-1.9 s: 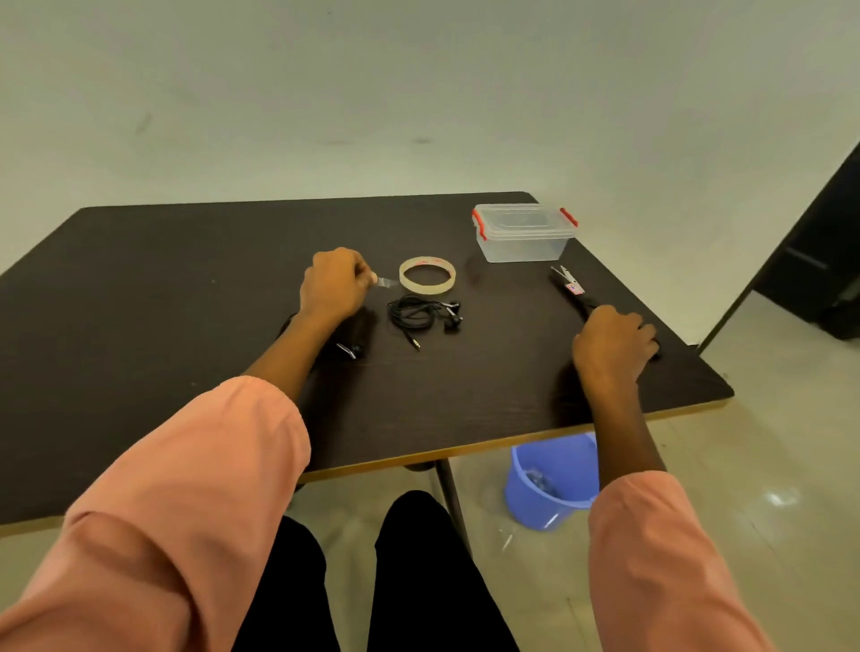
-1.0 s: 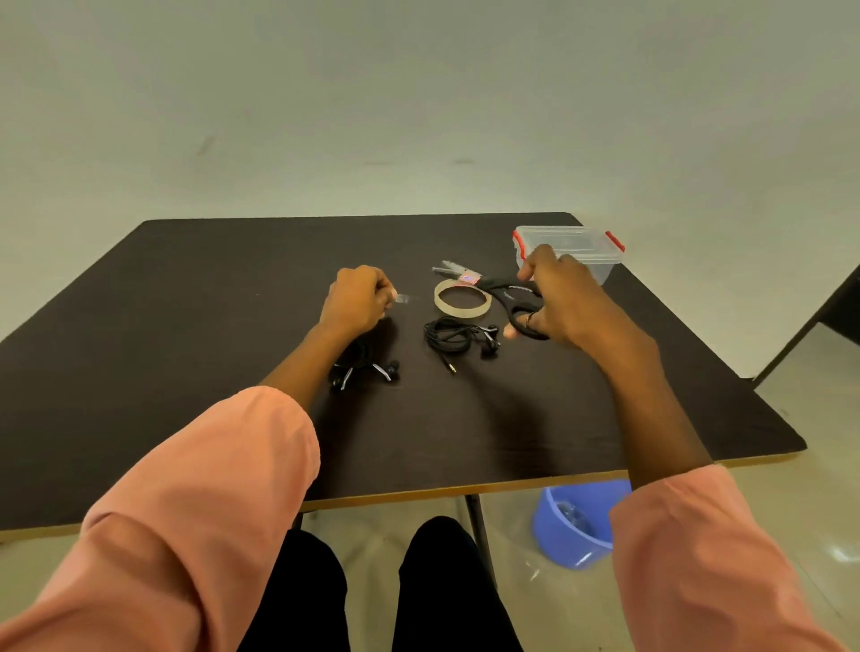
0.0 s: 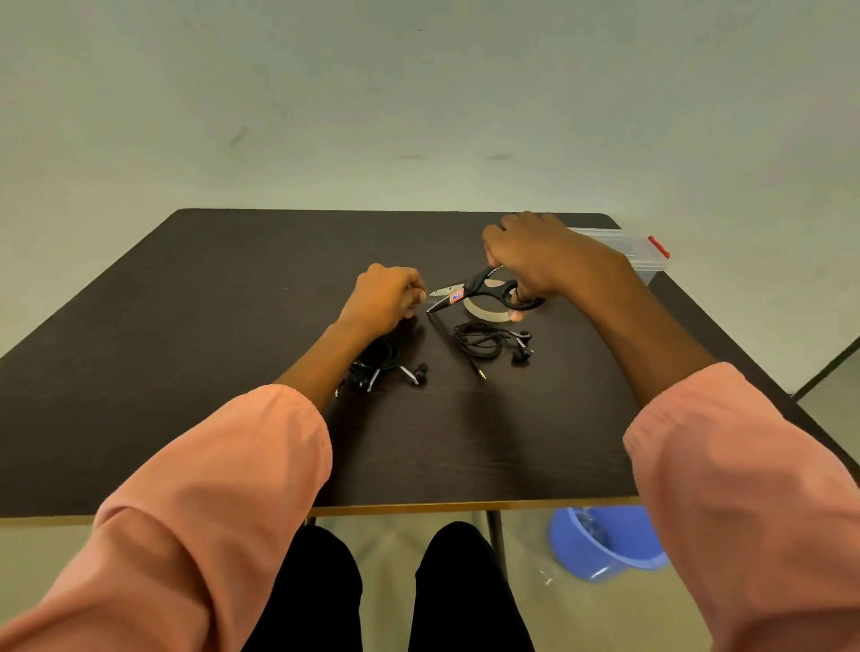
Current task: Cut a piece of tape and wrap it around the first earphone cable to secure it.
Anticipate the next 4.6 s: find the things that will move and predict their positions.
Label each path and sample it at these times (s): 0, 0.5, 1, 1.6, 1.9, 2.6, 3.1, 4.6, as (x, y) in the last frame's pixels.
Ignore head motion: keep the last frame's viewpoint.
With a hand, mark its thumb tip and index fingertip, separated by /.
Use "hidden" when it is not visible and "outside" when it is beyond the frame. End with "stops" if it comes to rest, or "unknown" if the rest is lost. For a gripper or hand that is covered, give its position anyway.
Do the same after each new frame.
black-handled scissors: (481, 286) (485, 288) (498, 291) (503, 296) (493, 240) (577, 333) (587, 336) (587, 336)
coiled black earphones with yellow tag: (378, 364) (378, 364) (378, 364) (378, 364) (378, 364) (378, 364) (378, 364) (372, 346)
small piece of clear tape: hidden (427, 299) (419, 284) (455, 301) (457, 301) (443, 292) (420, 284) (395, 285)
left hand: (413, 288)/(417, 294) (409, 286)/(413, 298) (403, 278)/(412, 286) (429, 306)/(447, 317) (428, 306)/(441, 318) (429, 281)/(443, 282) (415, 289)/(427, 279) (369, 314)/(372, 318)
right hand: (511, 298)/(497, 251) (523, 311)/(514, 263) (507, 326)/(524, 277) (495, 312)/(515, 280) (478, 269)/(518, 235) (588, 362)/(612, 341) (422, 280)/(423, 303) (397, 290)/(395, 290)

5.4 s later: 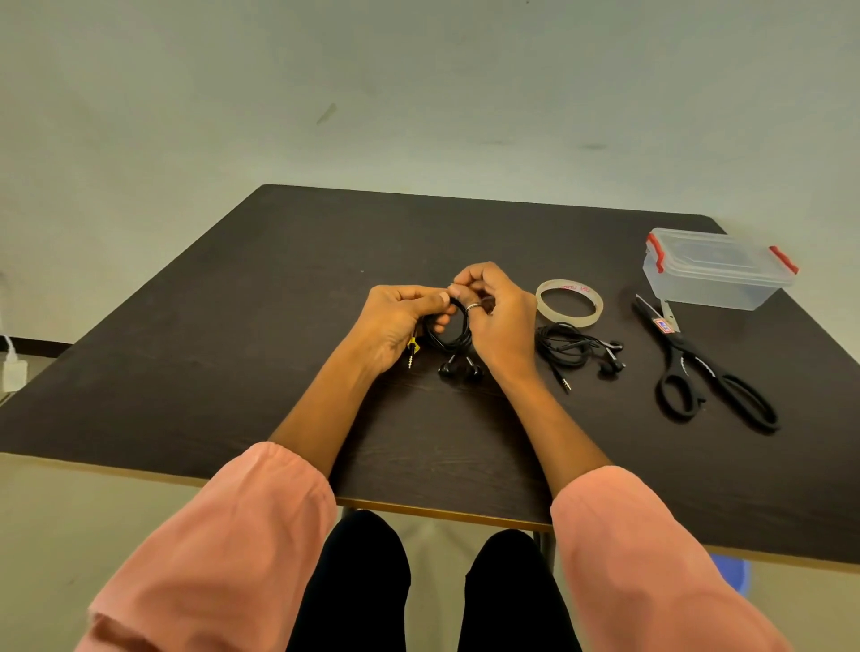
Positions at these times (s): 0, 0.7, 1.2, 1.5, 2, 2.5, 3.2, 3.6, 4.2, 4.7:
right hand: (458, 287)/(456, 285) (460, 317)/(447, 303) (477, 287)/(466, 279) (458, 303)/(455, 293) (463, 309)/(463, 286) (456, 306)/(471, 267) (450, 320)/(450, 298) (441, 308)/(444, 298) (460, 305)/(458, 293) (470, 312)/(468, 279)

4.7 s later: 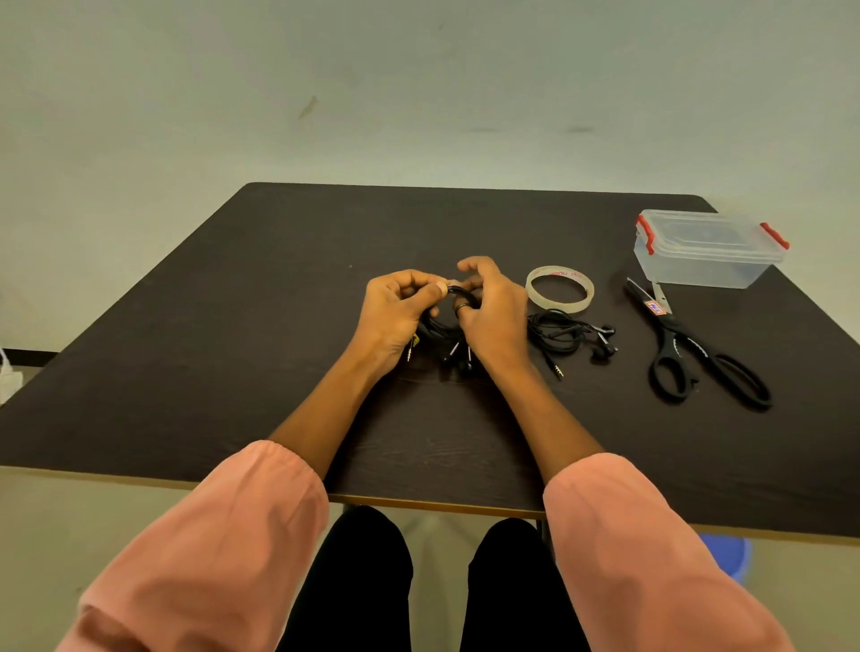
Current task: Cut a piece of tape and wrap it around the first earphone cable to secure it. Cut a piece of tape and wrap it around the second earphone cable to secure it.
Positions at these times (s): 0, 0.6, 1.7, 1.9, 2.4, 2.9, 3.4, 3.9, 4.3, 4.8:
coiled black earphones with yellow tag: (447, 323) (444, 322) (449, 331) (446, 329) (432, 331) (436, 328) (439, 343) (436, 331) (399, 378) (432, 366)
small piece of clear tape: (450, 285) (450, 284) (462, 294) (453, 292) (440, 296) (444, 291) (453, 294) (445, 295) (419, 332) (418, 341)
left hand: (441, 288)/(448, 286) (437, 287)/(442, 286) (454, 301)/(456, 293) (447, 296)/(449, 293) (434, 289)/(434, 288) (439, 291)/(433, 280) (441, 291)/(441, 284) (426, 293)/(436, 297) (409, 327)/(406, 333) (445, 292)/(443, 295)
right hand: (460, 303)/(457, 270) (456, 272)/(466, 261) (471, 281)/(496, 227) (468, 279)/(502, 201) (450, 295)/(465, 202) (451, 289)/(449, 278) (451, 303)/(463, 301) (458, 304)/(463, 280) (430, 334)/(434, 336) (528, 292)/(525, 295)

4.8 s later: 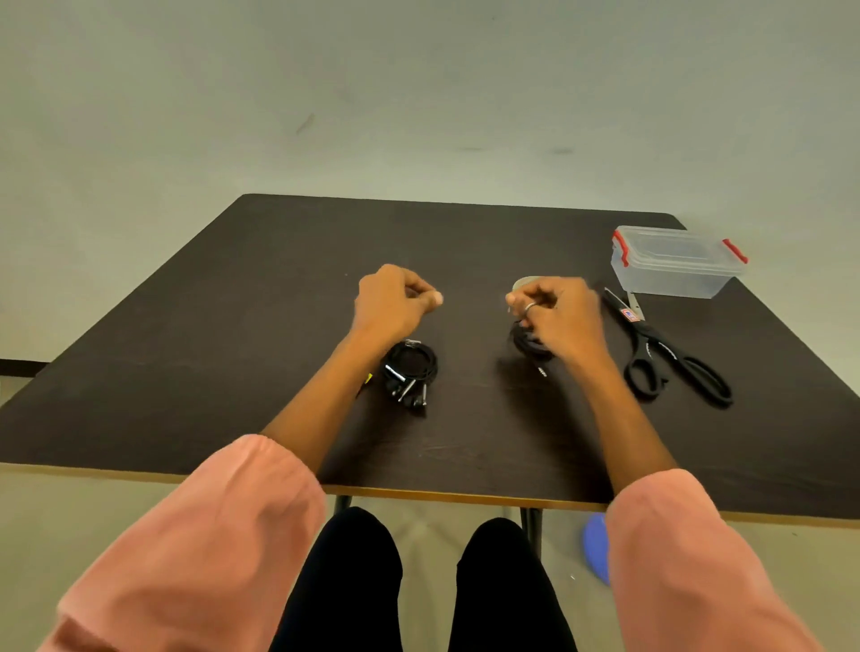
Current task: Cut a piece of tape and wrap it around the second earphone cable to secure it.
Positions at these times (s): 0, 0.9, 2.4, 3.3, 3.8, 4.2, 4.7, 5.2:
black-handled scissors: (653, 341) (653, 341) (653, 341) (662, 335) (621, 304) (603, 304) (598, 299) (614, 297)
roll of clear tape: (533, 285) (558, 295) (592, 299) stops
left hand: (438, 297)/(436, 300) (511, 304)/(502, 304) (518, 305)/(508, 306) (520, 303)/(509, 307) (518, 300)/(507, 305) (510, 299)/(504, 300) stops
right hand: (514, 298)/(512, 301) (536, 312)/(539, 315) (606, 314)/(599, 307) (660, 366)/(682, 341) (639, 359)/(649, 273) (635, 339)/(628, 266) (650, 288)/(633, 260) (631, 334)/(652, 263)

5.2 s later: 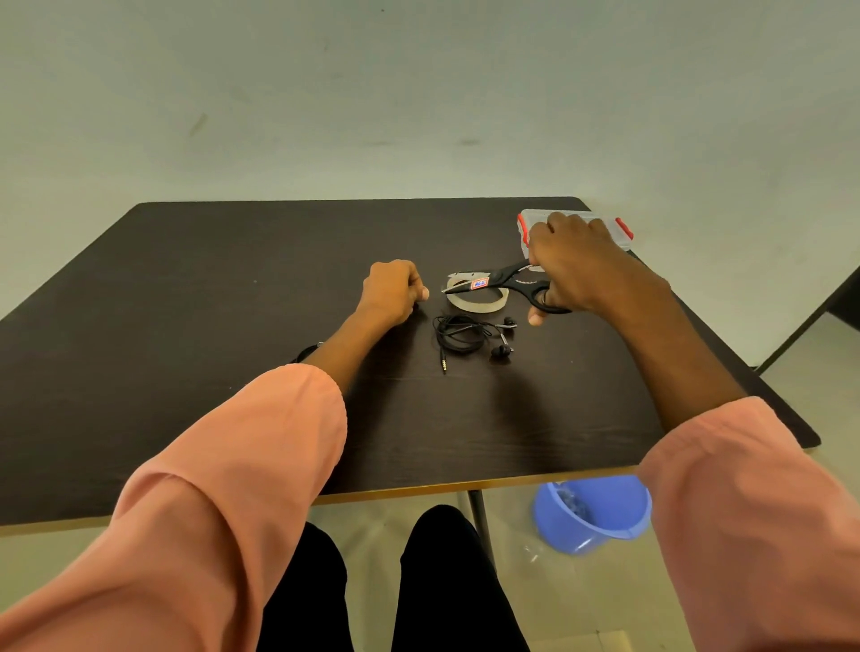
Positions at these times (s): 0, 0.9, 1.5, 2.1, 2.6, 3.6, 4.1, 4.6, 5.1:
black-handled scissors: (507, 280) (504, 289) (551, 275) (574, 326) stops
coiled black earphones: (468, 336) (468, 336) (468, 336) (468, 336) (468, 336) (461, 334) (447, 302) (420, 297) (414, 305)
small piece of clear tape: (433, 293) (453, 295) (459, 285) (465, 271) (442, 277) (484, 284) (474, 260) (415, 263) (406, 269)
left hand: (418, 287)/(417, 291) (449, 298)/(445, 308) (447, 288)/(448, 299) (460, 270)/(461, 280) (440, 278)/(437, 290) (446, 315)/(440, 313) (431, 271)/(449, 271) (410, 272)/(418, 271) (399, 274)/(406, 271)
right hand: (531, 313)/(544, 244) (507, 316)/(533, 265) (533, 307)/(584, 279) (556, 305)/(557, 301) (442, 269)/(452, 257) (488, 286)/(493, 274) (485, 257)/(492, 238) (432, 257)/(420, 232) (418, 288)/(413, 225)

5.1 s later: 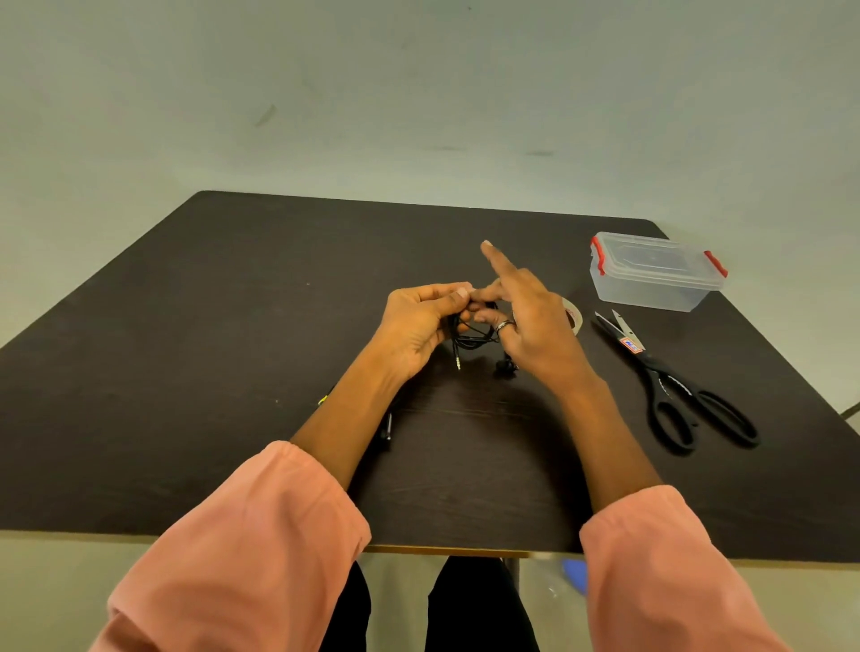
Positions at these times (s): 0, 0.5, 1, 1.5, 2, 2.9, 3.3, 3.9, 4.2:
small piece of clear tape: (473, 292) (482, 293) (483, 305) (493, 305) (487, 306) (487, 296) (488, 296) (493, 302) (491, 306)
left hand: (464, 296)/(471, 293) (474, 298)/(471, 280) (472, 303)/(467, 289) (481, 307)/(486, 292) (481, 296)/(477, 295) (470, 297)/(479, 299) (477, 301)/(479, 295) (479, 311)/(482, 305) (482, 313)/(482, 310)
right hand: (484, 314)/(487, 244) (508, 282)/(503, 272) (492, 307)/(484, 296) (504, 323)/(495, 310) (489, 327)/(488, 300) (496, 301)/(504, 254) (497, 301)/(517, 247) (501, 291)/(515, 273) (497, 300)/(522, 261)

